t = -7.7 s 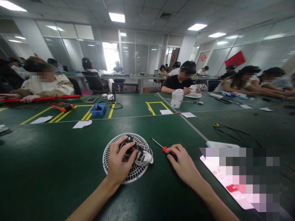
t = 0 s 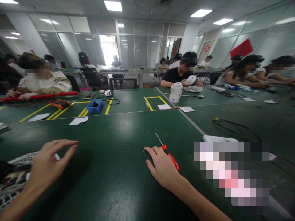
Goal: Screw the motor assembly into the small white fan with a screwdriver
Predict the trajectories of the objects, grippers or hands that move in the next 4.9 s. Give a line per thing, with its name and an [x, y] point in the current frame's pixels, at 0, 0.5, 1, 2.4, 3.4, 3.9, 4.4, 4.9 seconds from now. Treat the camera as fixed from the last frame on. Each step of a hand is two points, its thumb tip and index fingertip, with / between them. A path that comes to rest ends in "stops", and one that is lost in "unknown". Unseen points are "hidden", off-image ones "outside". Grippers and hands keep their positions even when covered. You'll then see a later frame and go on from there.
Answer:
white fan grille with motor assembly: [21, 175] [21, 175] [74, 158] [118, 145] [118, 146] [118, 146] [128, 147] [132, 147]
tiny metal screw: [143, 151] hidden hidden hidden [130, 176] [129, 176] [130, 177] [133, 170]
right hand: [147, 159]/[144, 149] [144, 155]/[141, 154] [146, 157]/[146, 157] [145, 171]/[140, 173] [137, 183]/[132, 185] [136, 182]/[134, 185] [137, 182]/[134, 185] [139, 175]/[136, 176]

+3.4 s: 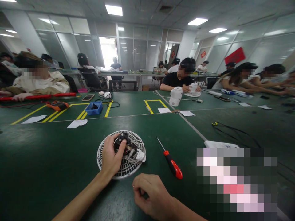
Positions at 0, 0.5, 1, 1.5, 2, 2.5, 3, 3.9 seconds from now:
white fan grille with motor assembly: [121, 154] [121, 154] [131, 154] [134, 154] [134, 153] [133, 151] stops
tiny metal screw: [133, 186] [132, 186] [133, 186] [135, 179] [137, 175] [137, 176] [139, 175] [139, 172]
left hand: [124, 140]/[121, 136] [124, 139]/[122, 135] [135, 141]/[133, 136] [135, 146]/[133, 134] [128, 163]/[133, 155] [133, 179]/[137, 169] [135, 174]/[137, 176] [135, 173]/[138, 172]
right hand: [139, 192]/[135, 196] [139, 192]/[137, 196] [139, 191]/[137, 195] [141, 183]/[138, 185] [140, 177]/[139, 181] [138, 175]/[148, 178] [138, 175]/[153, 179] [143, 173]/[157, 181]

